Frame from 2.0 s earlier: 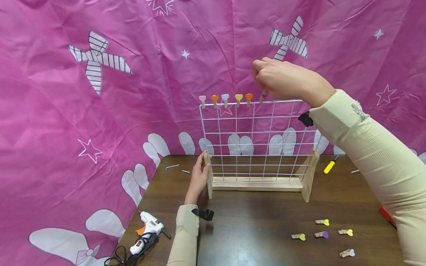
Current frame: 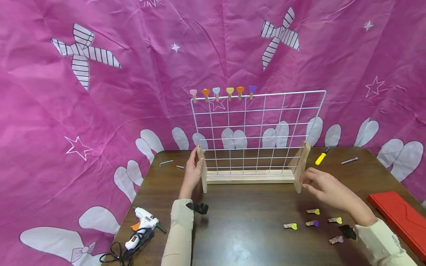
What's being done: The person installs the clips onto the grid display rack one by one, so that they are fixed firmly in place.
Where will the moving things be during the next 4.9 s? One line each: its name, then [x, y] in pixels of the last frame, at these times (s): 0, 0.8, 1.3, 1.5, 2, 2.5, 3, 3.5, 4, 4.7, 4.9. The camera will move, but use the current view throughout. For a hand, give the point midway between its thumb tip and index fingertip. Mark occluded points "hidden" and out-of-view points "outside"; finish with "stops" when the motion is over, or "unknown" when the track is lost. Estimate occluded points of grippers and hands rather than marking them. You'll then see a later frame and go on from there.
bright yellow heart wooden clip: [313, 211] [313, 212] [311, 209] [307, 201] [293, 163] [276, 98] [265, 89] stops
right hand: [301, 185] [317, 214] [315, 211] [311, 202] [296, 162] [276, 97] [266, 85] [266, 89] [288, 106] [313, 157] [319, 178]

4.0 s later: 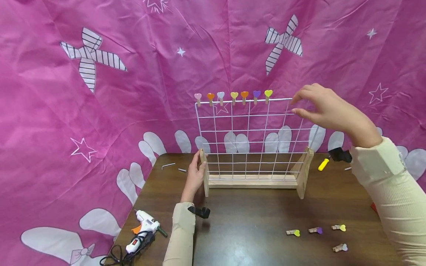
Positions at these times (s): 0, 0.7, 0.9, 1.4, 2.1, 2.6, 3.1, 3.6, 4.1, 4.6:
pale yellow heart wooden clip: [339, 228] [339, 228] [339, 228] [338, 227] [338, 226] [336, 218] [319, 190] [296, 138] [282, 95] [279, 96]
right hand: [292, 110] [317, 162] [323, 183] [340, 225] [341, 230] [342, 223] [319, 190] [298, 137] [284, 93] [280, 93]

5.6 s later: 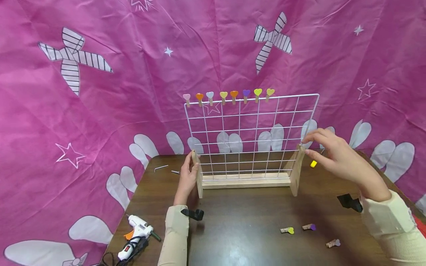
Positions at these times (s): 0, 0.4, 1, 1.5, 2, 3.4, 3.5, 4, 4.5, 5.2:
dark purple heart wooden clip: [310, 227] [310, 227] [310, 228] [308, 227] [307, 213] [284, 91] [283, 91] stops
right hand: [304, 149] [305, 184] [307, 227] [311, 229] [307, 214] [287, 87] [285, 89] [282, 93] [308, 116] [310, 182]

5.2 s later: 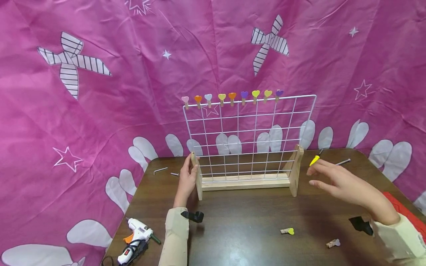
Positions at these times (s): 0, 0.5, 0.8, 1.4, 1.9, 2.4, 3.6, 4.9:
white heart wooden clip: [333, 243] [333, 243] [334, 244] [334, 244] [327, 227] [326, 207] [307, 110] [290, 94]
right hand: [308, 181] [322, 224] [333, 240] [333, 249] [328, 232] [326, 209] [314, 112] [291, 92]

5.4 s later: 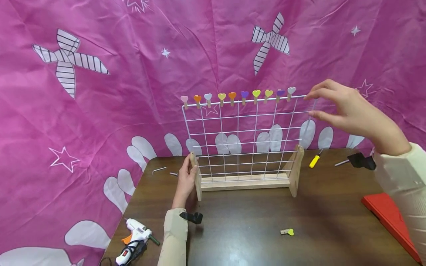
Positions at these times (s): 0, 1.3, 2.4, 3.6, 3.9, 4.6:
bright yellow heart wooden clip: [288, 232] [288, 232] [288, 235] [314, 102] [308, 92] [305, 93]
right hand: [308, 109] [291, 232] [291, 237] [318, 101] [312, 89] [305, 91]

